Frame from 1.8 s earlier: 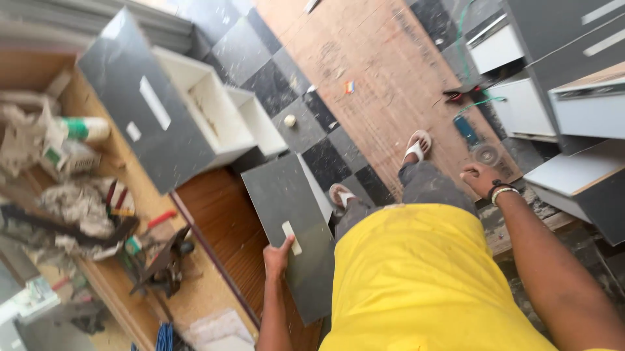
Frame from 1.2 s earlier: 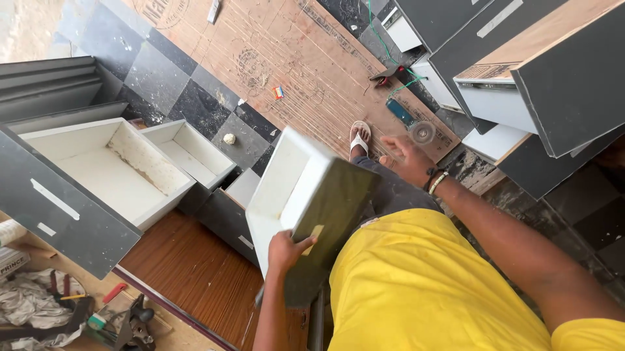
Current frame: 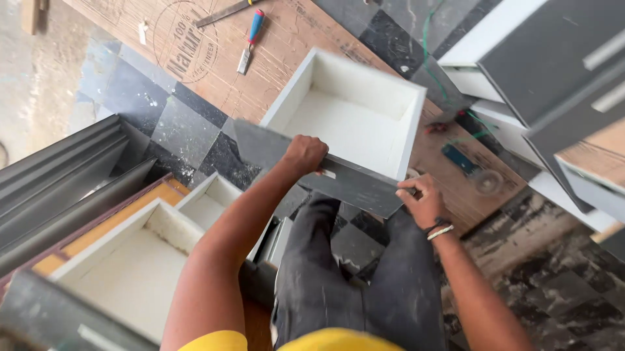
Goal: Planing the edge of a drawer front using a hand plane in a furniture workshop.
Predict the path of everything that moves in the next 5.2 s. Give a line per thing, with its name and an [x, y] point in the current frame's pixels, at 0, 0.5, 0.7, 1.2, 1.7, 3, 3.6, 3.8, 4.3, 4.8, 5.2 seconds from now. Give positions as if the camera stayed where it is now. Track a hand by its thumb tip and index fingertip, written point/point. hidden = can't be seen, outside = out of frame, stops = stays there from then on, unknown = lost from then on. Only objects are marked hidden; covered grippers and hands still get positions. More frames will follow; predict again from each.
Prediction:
white drawer with grey front: [340, 132] [330, 82] [335, 85] [331, 100] [336, 115] [343, 130] [342, 128] [342, 128] [342, 128] [342, 128] [338, 110]
red and black hand plane: [444, 124] [444, 124] [444, 124] [444, 124] [444, 124] [389, 146] [384, 154] [384, 153] [390, 153] [393, 151] [394, 150]
left hand: [321, 175]/[316, 159] [315, 120]/[313, 118] [310, 132]/[309, 133] [301, 144]/[301, 141] [314, 143]/[302, 148] [339, 171]/[345, 174] [346, 171]/[349, 173] [351, 175]/[352, 174] [336, 161]/[314, 158] [310, 144]/[294, 139] [292, 126]/[274, 128]
right hand: [399, 190]/[401, 184] [361, 158]/[364, 152] [352, 166]/[357, 163] [420, 155]/[423, 153] [439, 116]/[448, 123] [392, 155]/[396, 145] [387, 163]/[390, 152] [387, 162]/[389, 150] [393, 163]/[394, 151] [396, 159]/[397, 148] [399, 158]/[398, 148]

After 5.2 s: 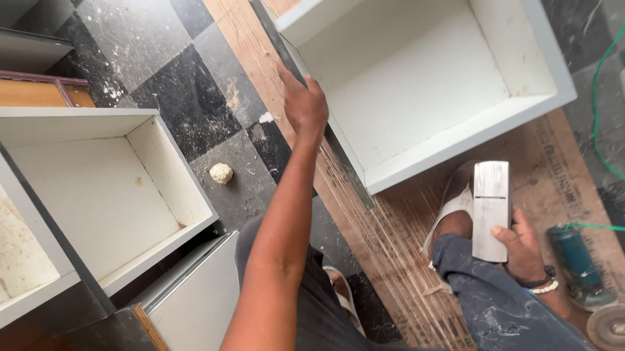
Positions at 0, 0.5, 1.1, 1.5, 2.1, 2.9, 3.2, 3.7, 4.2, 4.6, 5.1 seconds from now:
white drawer with grey front: [415, 83] [402, 81] [396, 87] [393, 82] [393, 72] [433, 63] [441, 59] [446, 66] [455, 57] [450, 59] [450, 67]
red and black hand plane: [490, 210] [430, 215] [461, 295] [416, 272] [410, 225] [358, 216] [360, 211] [302, 108] outside [354, 197] [325, 149]
left hand: [310, 77]/[274, 64] [303, 81]/[270, 70] [306, 83]/[275, 73] [306, 81]/[277, 74] [302, 80]/[273, 71] [367, 173]/[390, 168] [365, 179]/[385, 178] [362, 181]/[383, 176] [359, 175]/[380, 177] [366, 177]/[386, 177] [364, 180]/[386, 179]
right hand: [496, 229]/[493, 208] [437, 256]/[441, 202] [475, 342]/[483, 298] [442, 291]/[407, 247] [446, 236]/[401, 215] [355, 238]/[356, 222] [353, 232]/[354, 218] [294, 128]/[298, 116] outside [344, 214]/[344, 196] [318, 169]/[320, 155]

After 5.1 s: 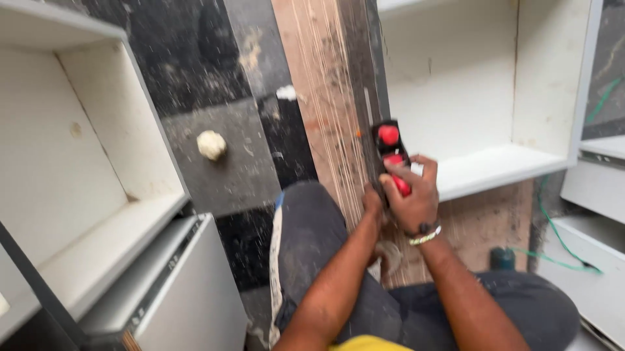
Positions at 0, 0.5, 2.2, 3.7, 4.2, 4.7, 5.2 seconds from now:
white drawer with grey front: [469, 93] [482, 80] [466, 82] [466, 91] [463, 95] [464, 92] [471, 79]
red and black hand plane: [394, 158] outside [365, 6] [373, 11] [398, 221] [361, 35] [384, 147]
right hand: [384, 179]/[391, 165] outside [352, 36]/[361, 39] outside/[373, 5] [387, 243]/[393, 229] [350, 66]/[358, 51] outside

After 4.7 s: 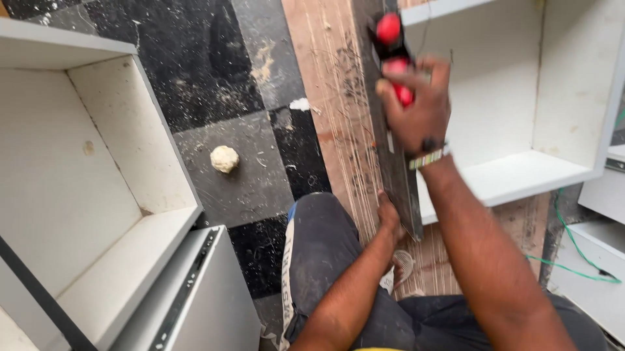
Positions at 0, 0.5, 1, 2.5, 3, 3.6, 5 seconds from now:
white drawer with grey front: [488, 102] [495, 88] [488, 103] [482, 123] [484, 103] [487, 105] [487, 95]
red and black hand plane: [394, 59] [412, 169] [425, 245] [421, 244] [392, 70] [399, 49] hidden
right hand: [381, 89]/[389, 74] [383, 6]/outside [415, 268]/[421, 253] [409, 263]/[417, 249] [376, 99]/[386, 84] [382, 73]/[391, 65] unknown

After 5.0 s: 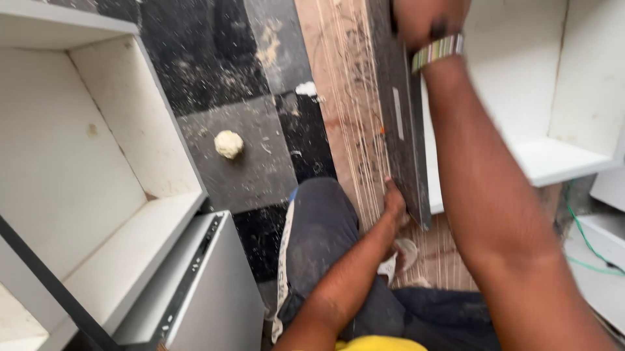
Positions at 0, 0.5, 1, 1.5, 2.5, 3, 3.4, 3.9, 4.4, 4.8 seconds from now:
white drawer with grey front: [508, 83] [500, 99] [503, 92] [500, 93] [502, 96] [499, 93] [496, 102] [500, 91] [499, 95] [497, 95]
red and black hand plane: hidden [427, 227] [411, 51] [417, 10] [410, 49] [409, 52] [424, 225] [402, 44] [404, 51] [426, 227]

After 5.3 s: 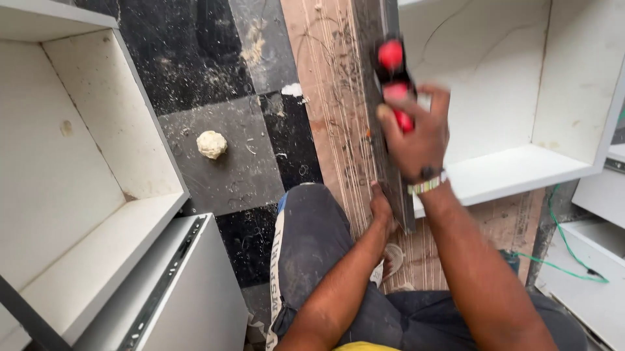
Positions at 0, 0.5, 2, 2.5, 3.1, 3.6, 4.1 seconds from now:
white drawer with grey front: [483, 98] [498, 87] [498, 87] [481, 105] [488, 97] [503, 100] [487, 110]
red and black hand plane: [395, 83] hidden hidden [404, 235] [384, 40] [399, 159] [409, 238]

